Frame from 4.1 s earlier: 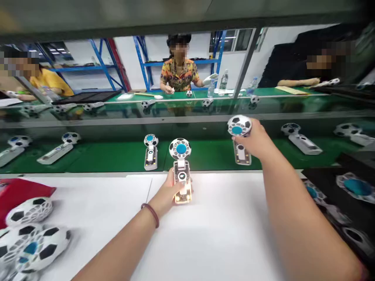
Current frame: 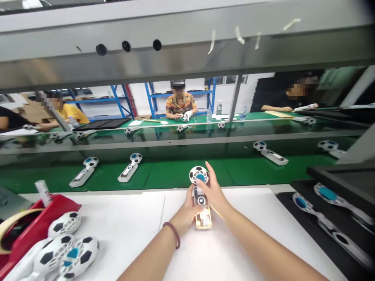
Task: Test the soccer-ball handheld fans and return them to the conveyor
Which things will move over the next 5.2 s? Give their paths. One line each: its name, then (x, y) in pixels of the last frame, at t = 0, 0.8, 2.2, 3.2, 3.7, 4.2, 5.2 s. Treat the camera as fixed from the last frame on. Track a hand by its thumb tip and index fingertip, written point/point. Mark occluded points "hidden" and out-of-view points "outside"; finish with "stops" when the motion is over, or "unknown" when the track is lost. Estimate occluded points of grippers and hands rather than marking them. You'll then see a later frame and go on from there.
soccer-ball handheld fan: (201, 197) (204, 196) (206, 198) (215, 171) (218, 161) stops
soccer-ball handheld fan: (130, 167) (130, 167) (130, 167) (166, 163) (141, 167) (179, 163) (218, 193)
soccer-ball handheld fan: (84, 172) (84, 172) (84, 172) (84, 172) (126, 171) (167, 159) (183, 199)
left hand: (207, 206)/(195, 184) (208, 207)/(197, 183) (208, 212)/(203, 184) (174, 168)/(162, 162) (147, 168)/(137, 168) (184, 172)/(179, 169) (183, 174)/(193, 180)
right hand: (198, 178)/(206, 162) (202, 181)/(208, 168) (199, 189)/(193, 183) unknown

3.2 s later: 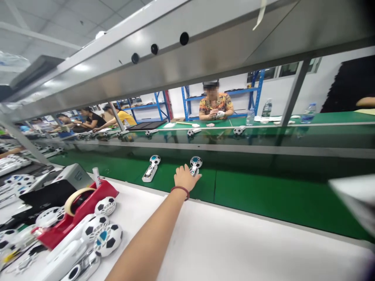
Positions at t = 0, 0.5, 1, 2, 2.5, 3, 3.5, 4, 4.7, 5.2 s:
soccer-ball handheld fan: (326, 219) outside stops
soccer-ball handheld fan: (194, 167) (170, 167) (207, 170) (258, 223) (249, 209) (244, 216) (242, 216) (243, 217) (244, 215) (247, 216)
soccer-ball handheld fan: (151, 168) (159, 166) (203, 161) (258, 257) (236, 218) (243, 222) (250, 222) (249, 221) (248, 220) (243, 219)
left hand: (200, 176)/(188, 167) (173, 170)/(165, 168) (210, 185)/(204, 180) (208, 188)/(220, 198) (217, 208)/(217, 207) (229, 225)/(221, 205) (230, 227)/(223, 206) (226, 224)/(223, 208) (224, 220)/(222, 209) (223, 219)/(221, 210)

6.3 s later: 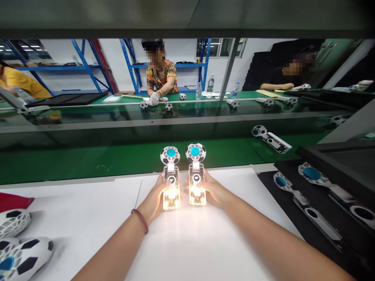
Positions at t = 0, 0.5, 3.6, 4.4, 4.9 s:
soccer-ball handheld fan: (196, 174) (196, 174) (233, 123) (216, 145) (216, 145)
left hand: (172, 181)/(174, 175) (172, 181)/(173, 174) (170, 180)/(165, 171) (172, 183)/(168, 171) (172, 183)/(171, 172)
right hand: (193, 184)/(193, 172) (194, 186)/(192, 171) (221, 124)/(226, 114) (179, 148)/(179, 140) (174, 158)/(171, 151)

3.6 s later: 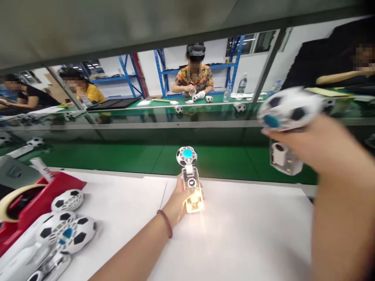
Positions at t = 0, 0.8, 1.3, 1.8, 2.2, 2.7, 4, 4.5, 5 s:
soccer-ball handheld fan: (287, 131) (340, 161) stops
soccer-ball handheld fan: (191, 179) (203, 178) (197, 180) (197, 179) (197, 179) (201, 182) (204, 168) (248, 147) (278, 132)
left hand: (197, 187)/(191, 175) (198, 191)/(195, 177) (198, 191)/(197, 178) (198, 189)/(196, 176) (198, 191)/(195, 174) (209, 198)/(200, 179) (201, 191)/(196, 173) (190, 176)/(197, 177) (193, 178)/(201, 180)
right hand: (264, 131)/(271, 118) (207, 153)/(206, 144) (200, 163)/(197, 155) (198, 162)/(192, 167) (198, 163)/(194, 177) (196, 172)/(187, 176) (206, 174)/(203, 169) unknown

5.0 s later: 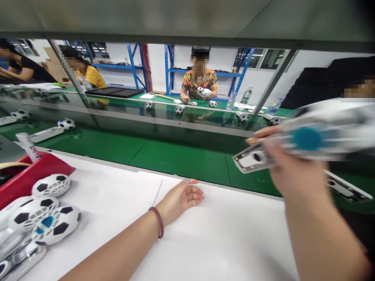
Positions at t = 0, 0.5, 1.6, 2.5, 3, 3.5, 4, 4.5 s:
soccer-ball handheld fan: (287, 145) (233, 157) (327, 175) stops
left hand: (190, 180)/(197, 183) (197, 185)/(199, 186) (198, 188)/(202, 186) (195, 185)/(198, 187) (194, 185)/(197, 188) (195, 185)/(197, 188) (198, 188)/(205, 189) (200, 192)/(206, 190)
right hand: (259, 140)/(256, 134) (230, 160)/(238, 155) (199, 181)/(196, 165) (197, 184)/(190, 183) (197, 181)/(189, 181) (195, 181)/(189, 182) (197, 188)/(191, 188) (199, 191)/(192, 188)

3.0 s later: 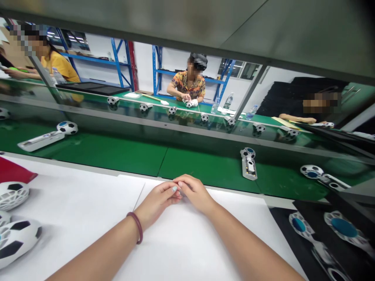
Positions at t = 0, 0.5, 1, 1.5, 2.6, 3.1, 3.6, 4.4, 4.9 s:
left hand: (177, 187)/(180, 190) (178, 187)/(180, 189) (180, 190)/(188, 190) (183, 193)/(188, 191) (182, 194)/(185, 194) (181, 195)/(182, 197) (179, 195)/(181, 198) (181, 199)/(180, 202) (180, 199)/(178, 202)
right hand: (180, 183)/(172, 183) (179, 183)/(172, 184) (180, 190)/(174, 190) (182, 192)/(175, 190) (180, 195)/(173, 190) (179, 195)/(173, 186) (178, 196)/(173, 187) (177, 197)/(172, 186) (175, 197)/(171, 188)

